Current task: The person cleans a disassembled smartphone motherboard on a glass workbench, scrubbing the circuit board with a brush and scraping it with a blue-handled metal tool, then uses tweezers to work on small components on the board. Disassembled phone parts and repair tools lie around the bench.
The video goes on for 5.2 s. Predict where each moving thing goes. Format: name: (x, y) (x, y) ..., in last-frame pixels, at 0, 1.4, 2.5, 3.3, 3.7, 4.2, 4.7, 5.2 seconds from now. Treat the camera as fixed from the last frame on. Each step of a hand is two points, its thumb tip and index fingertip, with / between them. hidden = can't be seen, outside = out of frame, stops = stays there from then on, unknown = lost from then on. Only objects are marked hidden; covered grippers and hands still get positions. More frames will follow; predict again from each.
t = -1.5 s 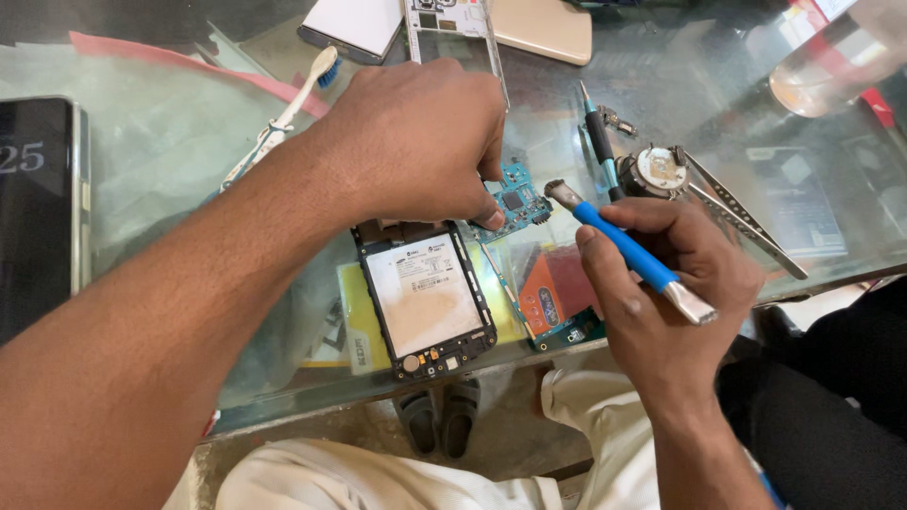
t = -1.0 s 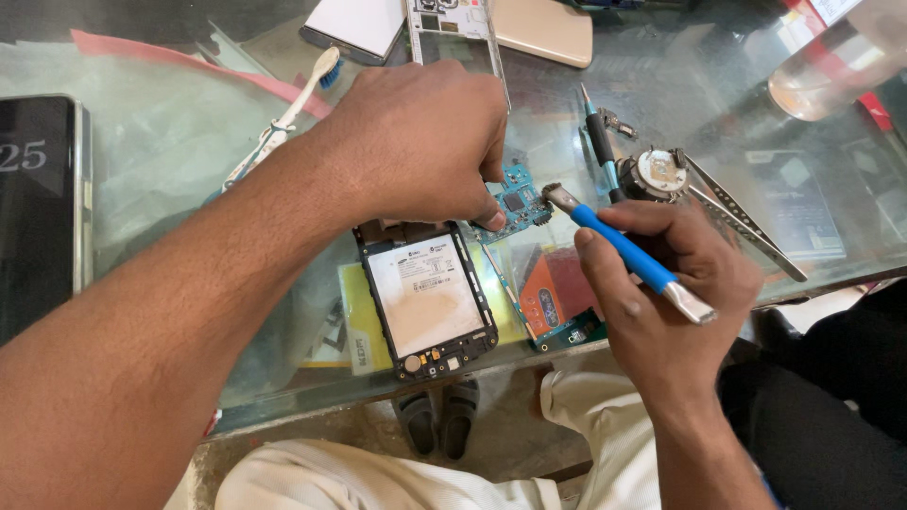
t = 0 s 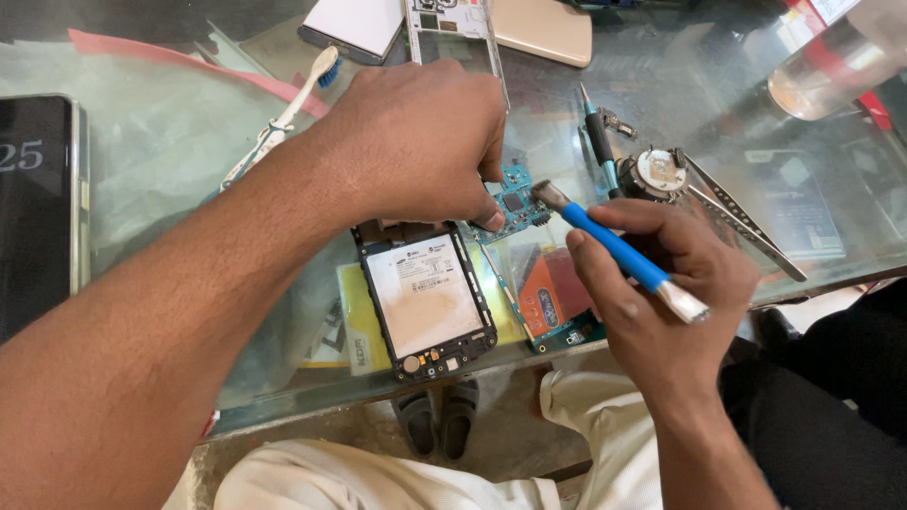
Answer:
blue-handled double-ended metal brush: (619, 251) (625, 262) (608, 267) (607, 279) (596, 290) (597, 281) (600, 261) (585, 253)
left hand: (482, 230)/(476, 178) (480, 229)/(475, 180) (480, 228)/(477, 179) (472, 215)/(477, 180) (470, 213)/(480, 180) (471, 215)/(479, 180) (471, 218)/(486, 177) (471, 217)/(497, 163)
right hand: (591, 233)/(607, 214) (592, 247)/(604, 229) (586, 250)/(597, 232) (578, 264)/(590, 241) (574, 271)/(588, 247) (575, 262)/(588, 241) (571, 253)/(584, 228) (558, 247)/(570, 219)

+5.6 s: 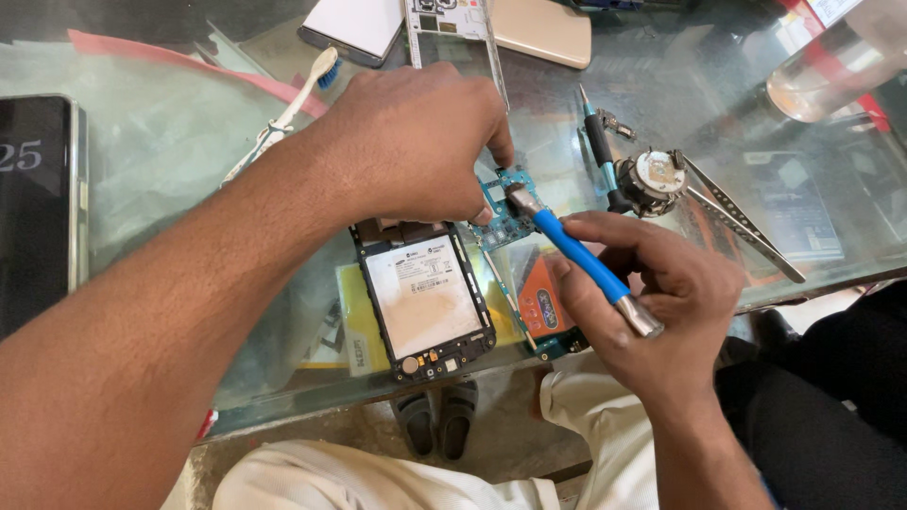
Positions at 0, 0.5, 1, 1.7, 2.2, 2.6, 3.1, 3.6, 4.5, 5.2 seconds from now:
blue-handled double-ended metal brush: (582, 258) (578, 261) (587, 256) (562, 251) (546, 243) (548, 239) (594, 255) (584, 258) (579, 251) (561, 256)
left hand: (472, 218)/(498, 161) (469, 216)/(505, 162) (457, 213)/(507, 167) (460, 215)/(506, 166) (467, 212)/(507, 166) (468, 222)/(507, 169) (472, 232)/(509, 172) (471, 228)/(509, 172) (446, 204)/(512, 173) (441, 207)/(503, 171)
right hand: (572, 254)/(578, 220) (569, 258)/(574, 223) (575, 257)/(578, 223) (556, 249)/(562, 216) (532, 254)/(532, 210) (537, 254)/(536, 207) (579, 249)/(586, 223) (579, 250)/(584, 222) (569, 249)/(576, 220) (552, 257)/(556, 222)

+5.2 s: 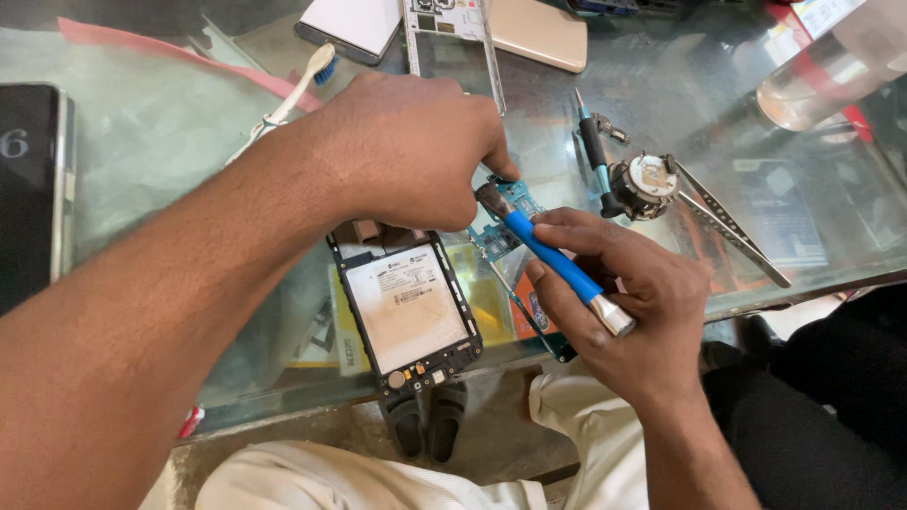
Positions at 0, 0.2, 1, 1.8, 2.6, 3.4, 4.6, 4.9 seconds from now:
blue-handled double-ended metal brush: (554, 258) (560, 255) (603, 267) (572, 294) (597, 305) (581, 301) (624, 268) (613, 272)
right hand: (545, 259)/(549, 224) (553, 258)/(557, 228) (583, 266)/(592, 244) (568, 281)/(563, 243) (571, 293)/(563, 254) (579, 286)/(575, 257) (604, 260)/(599, 243) (577, 261)/(591, 241)

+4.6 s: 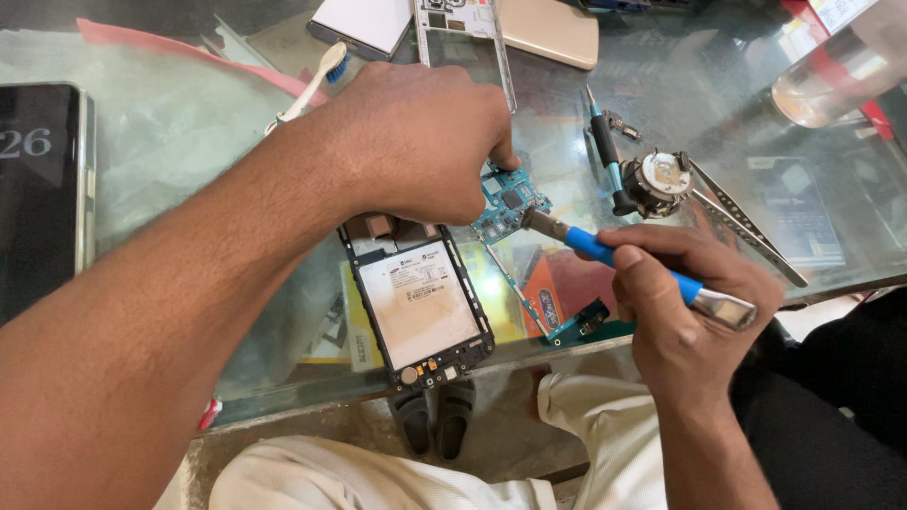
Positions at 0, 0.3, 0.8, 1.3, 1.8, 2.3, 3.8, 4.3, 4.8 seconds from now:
blue-handled double-ended metal brush: (635, 266) (624, 271) (612, 277) (605, 285) (617, 280) (602, 294) (608, 292) (579, 297) (587, 282)
right hand: (614, 259)/(609, 242) (587, 260)/(602, 239) (579, 262)/(591, 244) (581, 265)/(593, 252) (581, 264)/(593, 253) (577, 267)/(589, 254) (580, 272)/(595, 260) (558, 269)/(573, 252) (556, 272)/(569, 252)

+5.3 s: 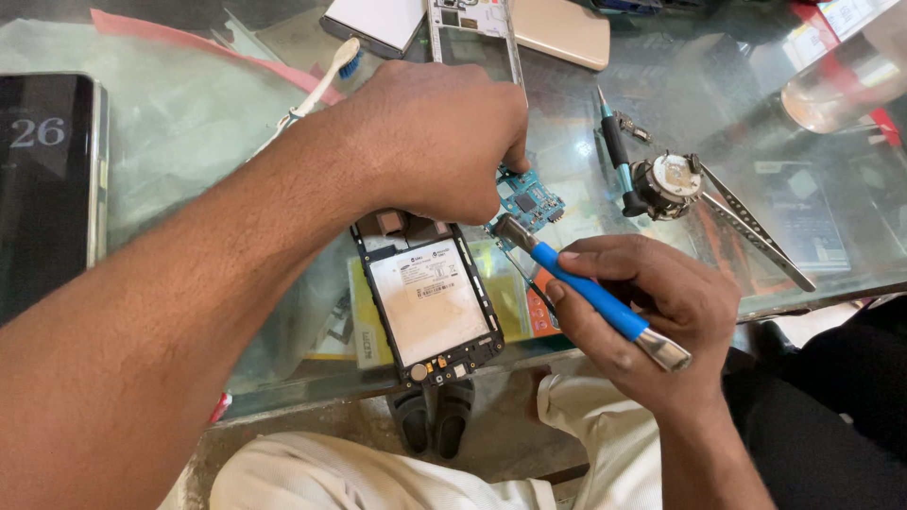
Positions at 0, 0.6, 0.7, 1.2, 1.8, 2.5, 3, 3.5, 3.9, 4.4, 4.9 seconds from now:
blue-handled double-ended metal brush: (591, 292) (587, 289) (590, 285) (587, 293) (587, 294) (635, 271) (606, 280) (590, 269) (597, 254) (598, 266) (614, 282)
right hand: (558, 280)/(572, 258) (558, 281)/(569, 257) (559, 281)/(570, 257) (555, 284)/(566, 261) (558, 284)/(567, 258) (610, 253)/(624, 231) (588, 257)/(600, 239) (579, 253)/(585, 224) (576, 247)/(588, 218) (582, 249)/(593, 220) (597, 259)/(605, 237)

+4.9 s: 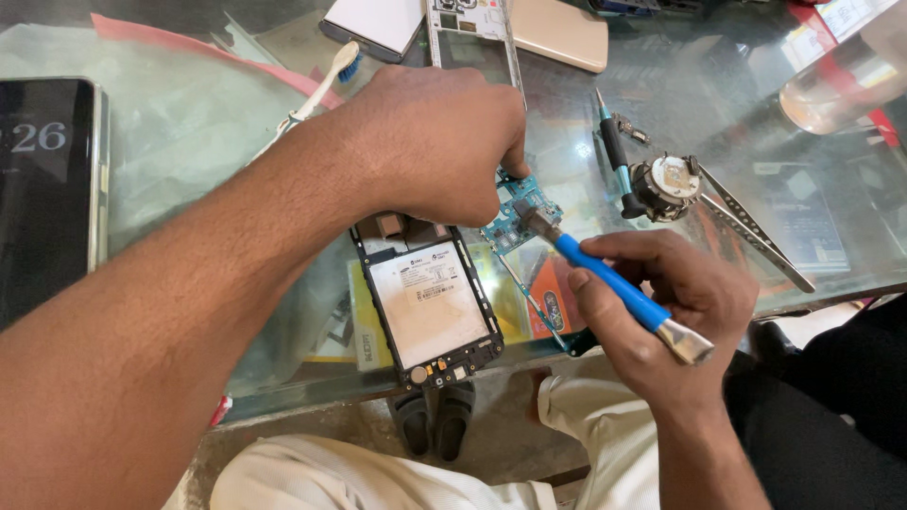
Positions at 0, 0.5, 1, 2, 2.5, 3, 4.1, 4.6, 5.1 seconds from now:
blue-handled double-ended metal brush: (614, 283) (607, 274) (601, 268) (713, 243) (672, 257) (670, 254) (641, 249) (661, 263) (624, 290)
left hand: (460, 197)/(504, 173) (460, 194)/(505, 171) (461, 197)/(502, 172) (459, 196)/(506, 173) (448, 211)/(505, 183) (440, 210)/(502, 183) (443, 204)/(501, 184) (446, 206)/(497, 181) (452, 202)/(496, 175)
right hand: (596, 260)/(604, 239) (581, 254)/(586, 227) (582, 260)/(588, 237) (680, 243)/(664, 218) (631, 244)/(638, 223) (614, 241)/(626, 228) (610, 245)/(622, 230) (611, 255)/(623, 239) (588, 273)/(600, 252)

